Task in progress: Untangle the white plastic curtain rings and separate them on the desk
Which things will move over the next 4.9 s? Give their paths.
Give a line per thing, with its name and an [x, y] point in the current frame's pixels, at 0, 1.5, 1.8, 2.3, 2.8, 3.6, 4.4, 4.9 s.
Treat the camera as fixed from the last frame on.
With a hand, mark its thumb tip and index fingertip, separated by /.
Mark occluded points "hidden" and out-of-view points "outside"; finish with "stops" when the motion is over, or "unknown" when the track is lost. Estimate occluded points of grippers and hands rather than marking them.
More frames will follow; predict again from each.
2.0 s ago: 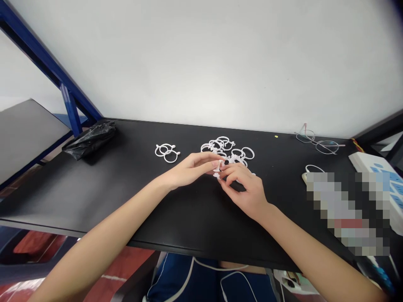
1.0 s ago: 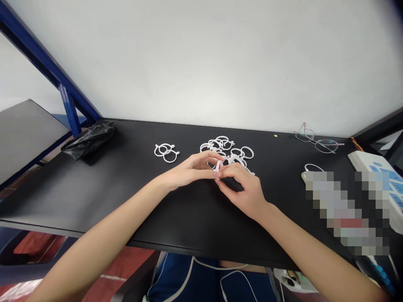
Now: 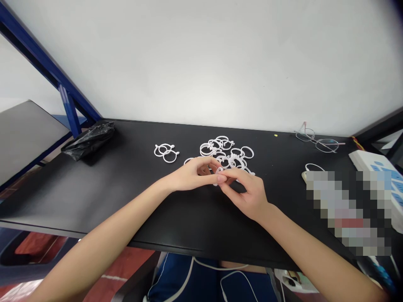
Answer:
white plastic curtain ring: [219, 174] [220, 177] [220, 177] [222, 177] [223, 174] [177, 148] [177, 152] [178, 153]
left hand: [224, 179]/[224, 172] [224, 189]/[224, 179] [225, 189]/[224, 180] [226, 190]/[229, 176] [224, 185]/[229, 166] [182, 149]/[172, 146] [180, 154]/[175, 149] [183, 155]/[174, 150]
right hand: [222, 180]/[218, 178] [225, 180]/[222, 182] [225, 181]/[223, 182] [227, 179]/[225, 180] [227, 178]/[223, 175] [226, 178]/[222, 174] [224, 181]/[218, 183] [222, 183]/[218, 186]

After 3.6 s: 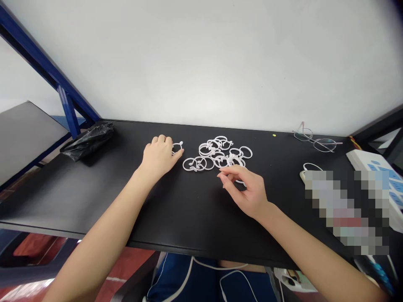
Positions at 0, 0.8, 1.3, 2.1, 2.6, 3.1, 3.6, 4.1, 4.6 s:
right hand: [224, 177]/[220, 173] [222, 181]/[217, 183] [220, 182]/[216, 185] [218, 185]/[215, 189] [215, 188]/[213, 192] stops

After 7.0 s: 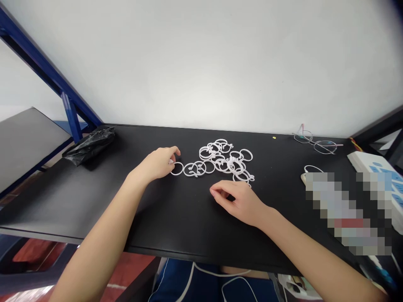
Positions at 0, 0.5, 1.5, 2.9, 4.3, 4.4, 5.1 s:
white plastic curtain ring: [190, 169] [190, 169] [190, 169] [191, 172] [198, 164] [198, 162] [207, 169]
white plastic curtain ring: [199, 169] [199, 169] [199, 169] [201, 172] [207, 167] [208, 166] [216, 170]
left hand: [170, 164]/[179, 157] [167, 161]/[176, 154] [174, 153]/[173, 148] [190, 175]/[195, 165] [201, 172]/[204, 161] [202, 169]/[205, 159] [208, 179]/[213, 163]
right hand: [215, 192]/[212, 196] [215, 192]/[212, 196] [215, 193]/[212, 197] [214, 193]/[212, 197] [215, 192]/[212, 196] [215, 192]/[212, 196] [220, 182]/[221, 166]

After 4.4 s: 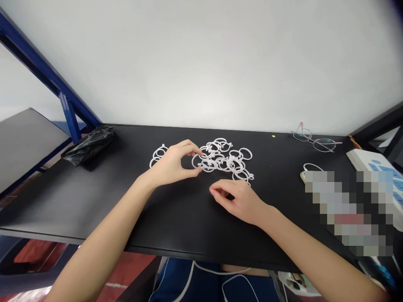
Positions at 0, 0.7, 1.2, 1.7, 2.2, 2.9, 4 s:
white plastic curtain ring: [198, 161] [206, 169] [207, 176] [207, 177] [202, 164] [196, 159] [197, 165]
white plastic curtain ring: [207, 165] [215, 169] [215, 176] [213, 181] [213, 171] [221, 171] [210, 175]
left hand: [202, 168]/[205, 158] [208, 178]/[213, 162] [208, 186]/[216, 170] [208, 188]/[216, 173] [204, 173]/[206, 160] [200, 165]/[199, 156] [200, 172]/[201, 165]
right hand: [215, 191]/[212, 195] [219, 181]/[221, 165] [221, 178]/[217, 169] [221, 180]/[213, 175] [221, 179]/[223, 182] [220, 180]/[225, 185] [217, 183]/[214, 181]

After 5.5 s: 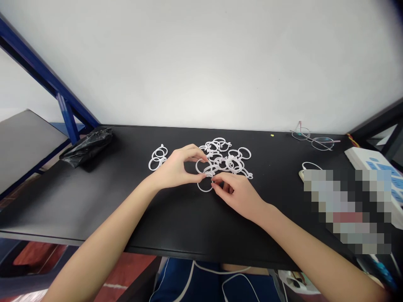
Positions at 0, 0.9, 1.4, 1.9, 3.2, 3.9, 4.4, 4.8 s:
white plastic curtain ring: [203, 166] [201, 157] [202, 158] [194, 152] [211, 169] [207, 172] stops
white plastic curtain ring: [213, 169] [215, 170] [218, 170] [227, 180] [217, 186] stops
left hand: [205, 175]/[210, 164] [206, 167]/[201, 157] [208, 169]/[202, 158] [200, 158]/[193, 152] [217, 183]/[219, 169] [220, 181]/[214, 175] [221, 179]/[211, 178] [220, 179]/[211, 179]
right hand: [215, 185]/[211, 185] [218, 180]/[221, 182] [223, 176]/[228, 181] [225, 176]/[228, 179] [222, 177]/[220, 176] [218, 179]/[216, 180] [219, 180]/[215, 182] [220, 181]/[216, 185]

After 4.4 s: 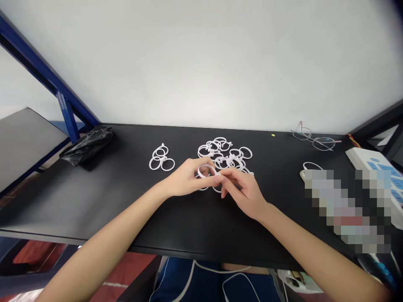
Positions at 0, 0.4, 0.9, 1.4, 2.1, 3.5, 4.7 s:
right hand: [220, 179]/[216, 181] [221, 180]/[217, 184] [222, 182]/[218, 186] [220, 181]/[218, 187] [219, 181]/[217, 185] [217, 187]/[215, 190] [217, 183]/[215, 189]

